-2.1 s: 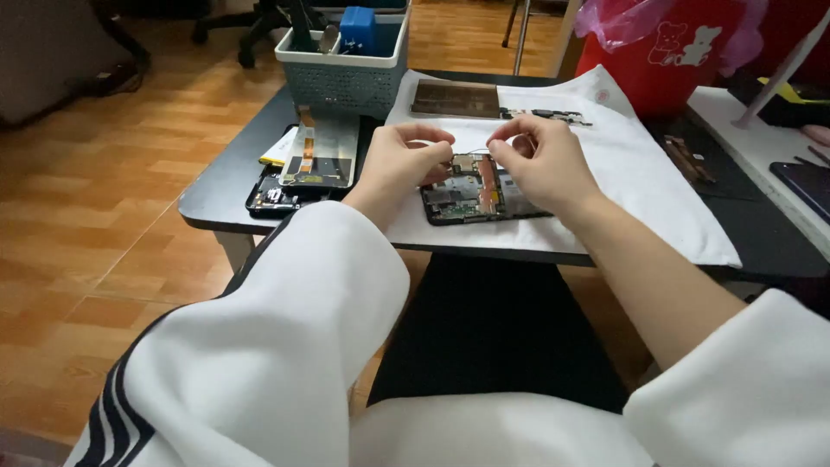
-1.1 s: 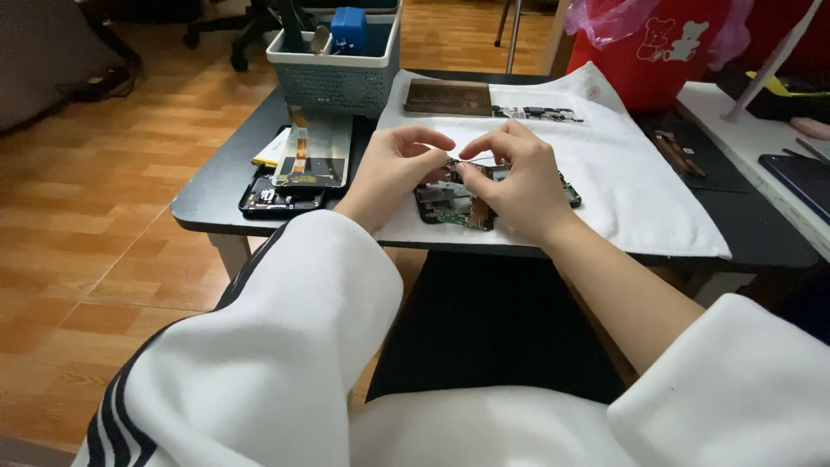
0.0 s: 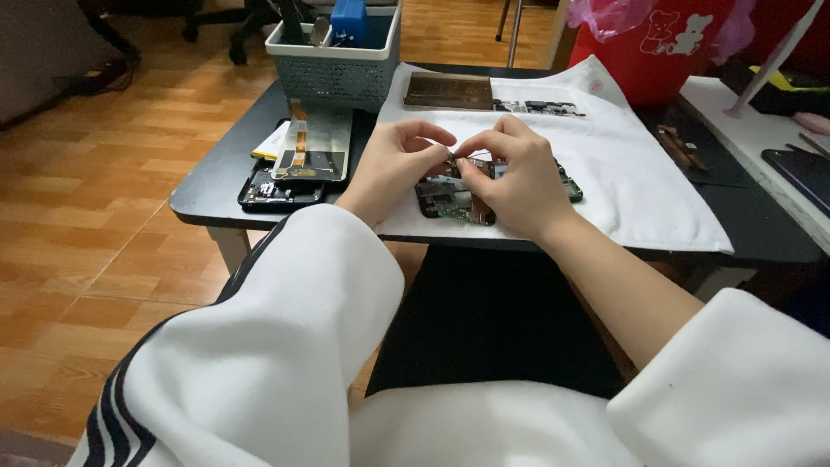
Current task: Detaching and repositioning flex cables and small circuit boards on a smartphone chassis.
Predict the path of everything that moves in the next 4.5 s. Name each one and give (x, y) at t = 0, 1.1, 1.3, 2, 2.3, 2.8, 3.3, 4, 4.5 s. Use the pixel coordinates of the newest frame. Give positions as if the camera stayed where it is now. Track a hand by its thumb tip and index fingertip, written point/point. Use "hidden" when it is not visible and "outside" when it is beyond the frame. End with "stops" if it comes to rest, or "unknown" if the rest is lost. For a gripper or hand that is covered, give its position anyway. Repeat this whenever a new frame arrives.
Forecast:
small circuit board with copper flex cable: (469, 176) (465, 169) (461, 159) (459, 150) stops
thin antenna wire: (477, 153) (530, 146) (531, 145) (475, 133) (473, 124) stops
left hand: (448, 152)/(455, 139) (451, 144)/(447, 130) (447, 130)/(441, 123) (436, 130)/(432, 119) (433, 127)/(432, 116) (438, 136)/(437, 121) stops
right hand: (460, 162)/(458, 156) (442, 168)/(445, 162) (446, 180)/(439, 141) (465, 142)/(474, 169) (467, 141)/(466, 157) stops

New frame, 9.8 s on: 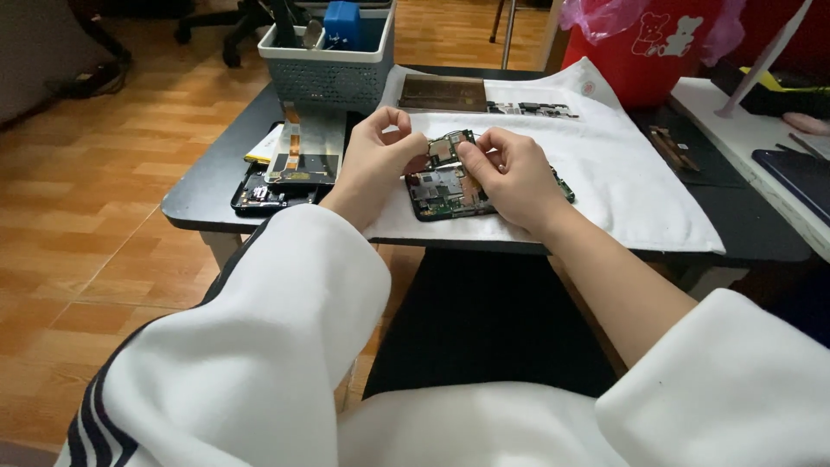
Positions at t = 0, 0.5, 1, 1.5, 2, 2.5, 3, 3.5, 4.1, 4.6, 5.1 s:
small circuit board with copper flex cable: (451, 152) (451, 151) (451, 152) (456, 153) (461, 163) (461, 166) (456, 157) (461, 168) (465, 159) (464, 169) (461, 169)
left hand: (426, 147)/(418, 130) (428, 146)/(420, 127) (435, 140)/(430, 128) (441, 140)/(442, 132) (447, 138)/(442, 142) (443, 146)/(440, 151) (444, 127)/(443, 129) (459, 135)/(463, 129) (449, 130)/(456, 128) (448, 145)/(458, 141) (436, 147)/(452, 133)
right hand: (460, 146)/(466, 166) (461, 147)/(465, 164) (457, 147)/(462, 165) (464, 147)/(470, 165) (468, 150)/(476, 176) (465, 156)/(473, 176) (463, 146)/(462, 170) (467, 145)/(471, 141) (467, 137)/(470, 146) (474, 131)/(474, 141) (467, 134)/(466, 144)

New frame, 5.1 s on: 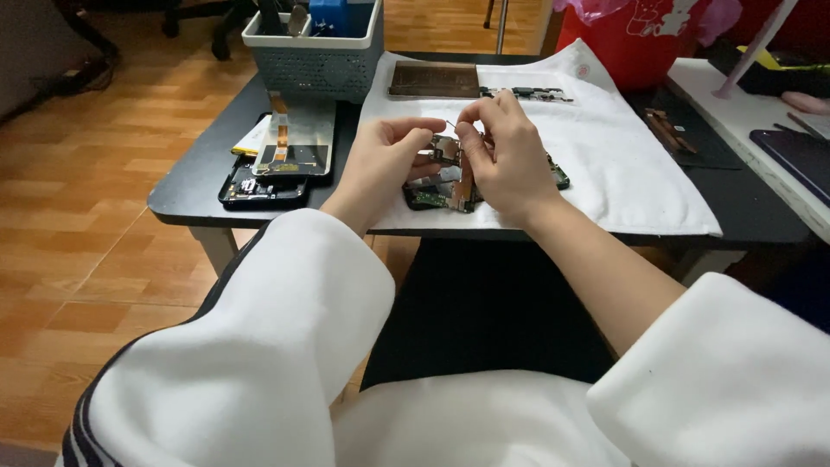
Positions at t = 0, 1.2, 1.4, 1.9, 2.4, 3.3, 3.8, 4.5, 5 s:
thin antenna wire: (458, 127) (470, 142) (468, 142) (466, 142) (462, 134) (469, 135) stops
left hand: (429, 136)/(445, 122) (444, 137)/(444, 122) (444, 128)/(442, 122) (444, 126)/(443, 130) (437, 125)/(442, 123) (429, 144)/(442, 121) (430, 147)/(438, 121) (435, 144)/(438, 125) (429, 140)/(437, 125)
right hand: (460, 122)/(459, 132) (447, 138)/(452, 143) (449, 137)/(454, 141) (446, 141)/(453, 140) (454, 131)/(452, 132) stops

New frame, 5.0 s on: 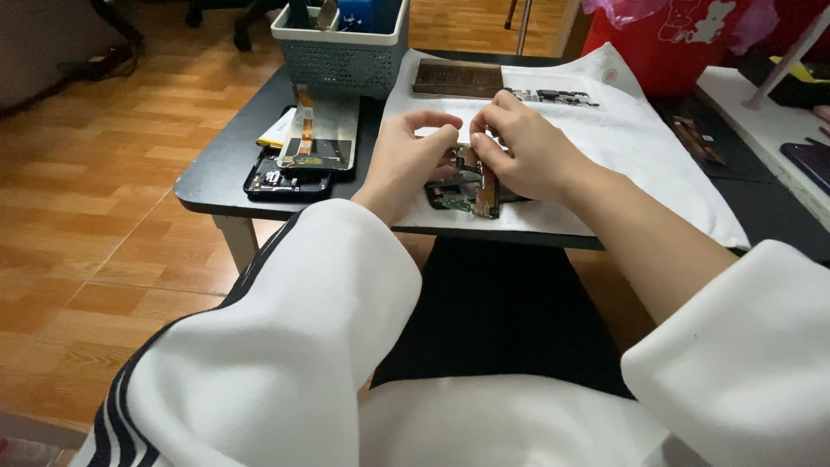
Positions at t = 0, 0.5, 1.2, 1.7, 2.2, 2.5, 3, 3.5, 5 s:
left hand: (453, 140)/(462, 125) (461, 138)/(463, 124) (464, 144)/(461, 126) (456, 154)/(450, 119) (454, 147)/(450, 107) (458, 148)/(451, 108) (454, 149)/(449, 107) (454, 136)/(453, 101) (460, 144)/(466, 114)

